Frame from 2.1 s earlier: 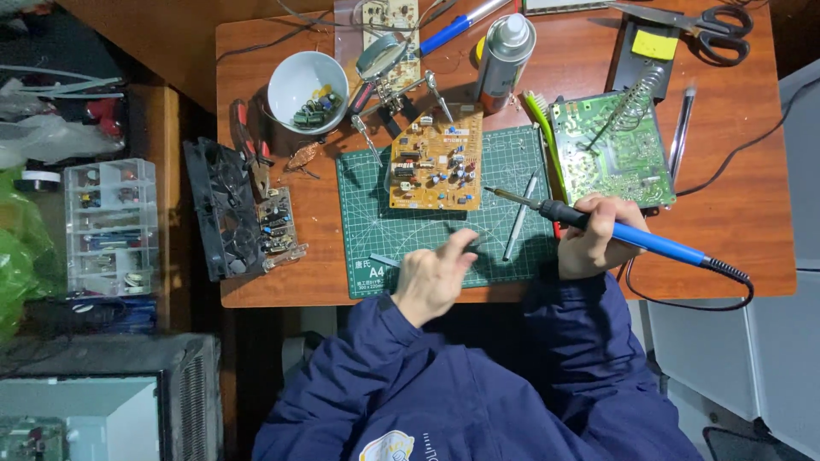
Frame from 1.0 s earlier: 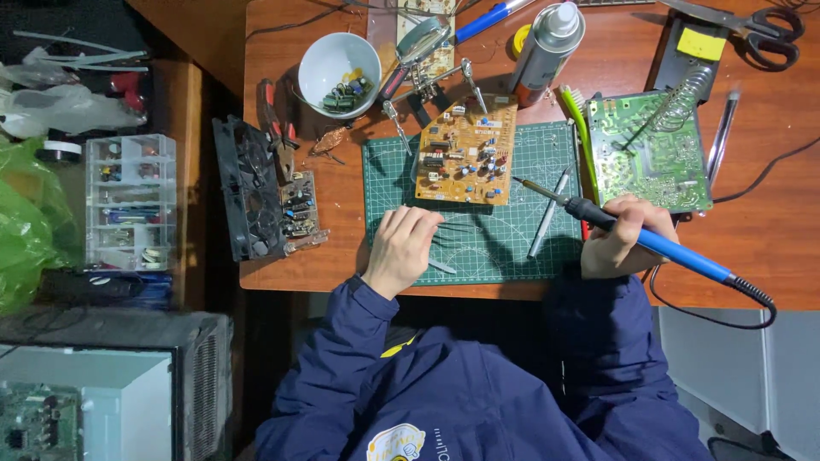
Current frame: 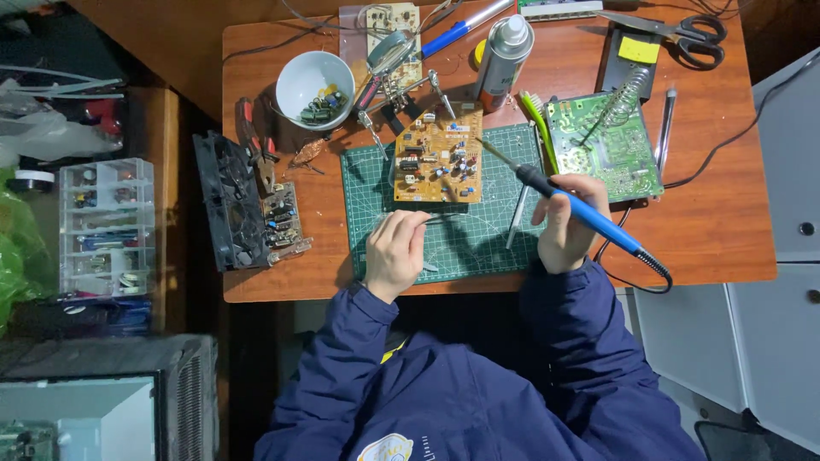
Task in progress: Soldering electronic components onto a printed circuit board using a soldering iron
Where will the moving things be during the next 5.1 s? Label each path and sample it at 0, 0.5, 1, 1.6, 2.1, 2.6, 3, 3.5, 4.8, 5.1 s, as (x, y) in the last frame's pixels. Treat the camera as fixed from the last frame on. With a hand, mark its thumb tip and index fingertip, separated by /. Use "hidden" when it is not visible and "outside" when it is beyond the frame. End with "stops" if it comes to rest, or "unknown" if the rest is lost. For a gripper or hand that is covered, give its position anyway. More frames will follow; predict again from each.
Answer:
black tweezers: (433, 219) (432, 216) (476, 192) (481, 185) (436, 200) (446, 204) stops
left hand: (421, 224)/(430, 218) (421, 224)/(426, 218) (478, 194)/(473, 195) (486, 187)/(471, 202) (431, 205)/(430, 208) (443, 211)/(442, 210) stops
right hand: (561, 195)/(556, 179) (566, 197)/(563, 175) (585, 208)/(561, 175) (578, 207)/(556, 184) (604, 210)/(564, 185) (533, 189)/(546, 175) (534, 191)/(533, 179) (551, 198)/(547, 195) (535, 196)/(531, 200) (535, 195)/(531, 199)

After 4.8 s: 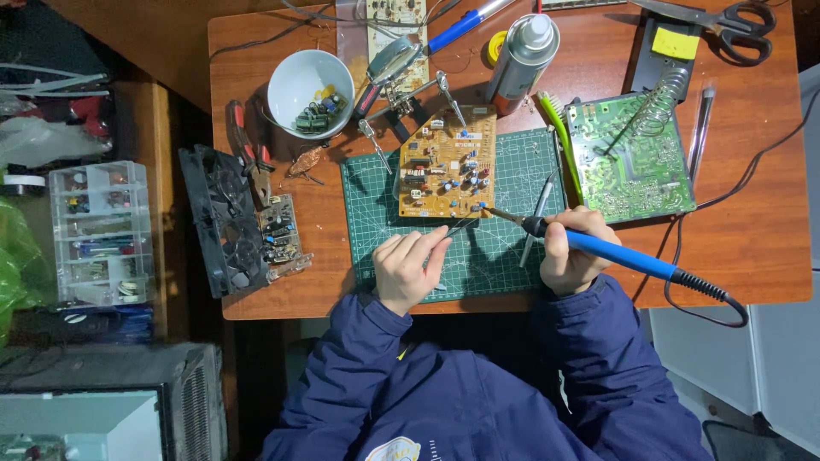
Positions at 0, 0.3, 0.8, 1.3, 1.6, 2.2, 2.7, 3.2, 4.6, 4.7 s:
blue soldering iron: (605, 251) (604, 251) (604, 251) (605, 253) (607, 253) (604, 253) (606, 261) (598, 268) (590, 277) (591, 277)
right hand: (552, 220)/(548, 222) (553, 220)/(548, 221) (552, 221)/(546, 221) (556, 222)/(549, 221) (556, 225)/(550, 224) (553, 222)/(548, 223) (551, 228)/(545, 226) (540, 231)/(536, 229) (532, 239)/(525, 234) (534, 240)/(529, 237)

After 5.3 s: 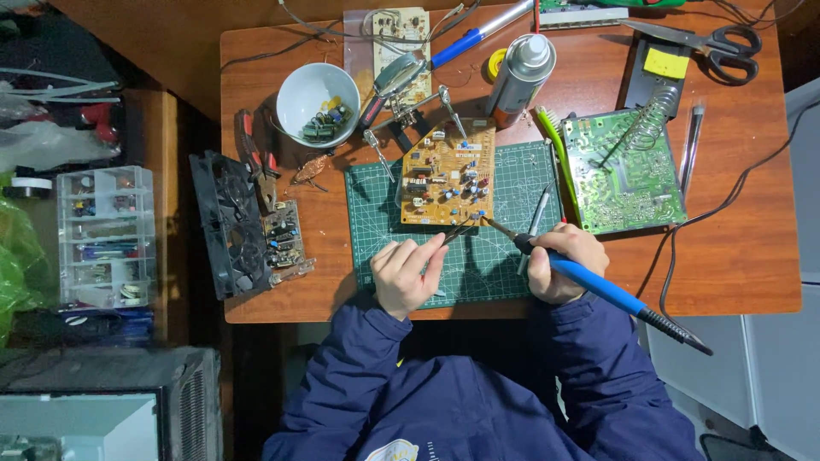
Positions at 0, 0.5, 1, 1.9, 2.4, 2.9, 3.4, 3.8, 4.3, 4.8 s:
blue soldering iron: (591, 282) (591, 281) (589, 279) (593, 278) (595, 276) (594, 276) (596, 276) (597, 275) (601, 276) (608, 281)
black tweezers: (450, 236) (450, 235) (450, 236) (450, 235) (449, 236) (449, 235) (449, 237) (449, 237) (449, 237) (442, 255)
right hand: (535, 245)/(529, 242) (537, 244)/(529, 243) (533, 245)/(528, 241) (537, 242)/(532, 240) (541, 241)/(535, 239) (539, 242)/(534, 240) (543, 241)/(538, 238) (544, 238)/(539, 237) (550, 243)/(544, 241) (573, 255)/(575, 243)

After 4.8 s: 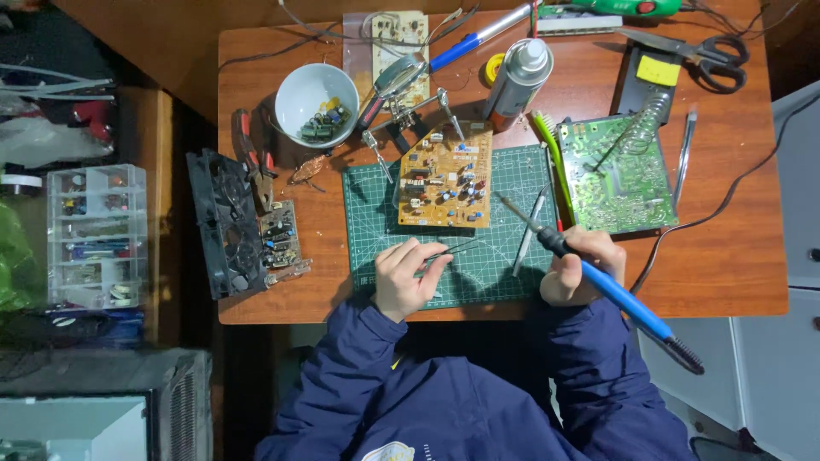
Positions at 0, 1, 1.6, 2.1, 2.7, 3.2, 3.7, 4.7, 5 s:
blue soldering iron: (602, 282) (619, 268) (620, 265) (627, 267) (623, 267) (608, 263) (601, 259) stops
black tweezers: (439, 255) (495, 210) (495, 210) (476, 222) (454, 233) (457, 233) (457, 233) (449, 234) (449, 234)
left hand: (448, 256)/(447, 250) (494, 216)/(488, 215) (494, 215)/(488, 218) (476, 226)/(473, 222) (450, 245)/(448, 238) (452, 245)/(450, 238) (454, 246)/(450, 238) (447, 243)/(446, 236) (447, 242)/(446, 235)
right hand: (568, 256)/(570, 245) (600, 250)/(593, 242) (600, 243)/(594, 235) (608, 249)/(600, 240) (583, 241)/(579, 239) (558, 234)/(554, 236) stops

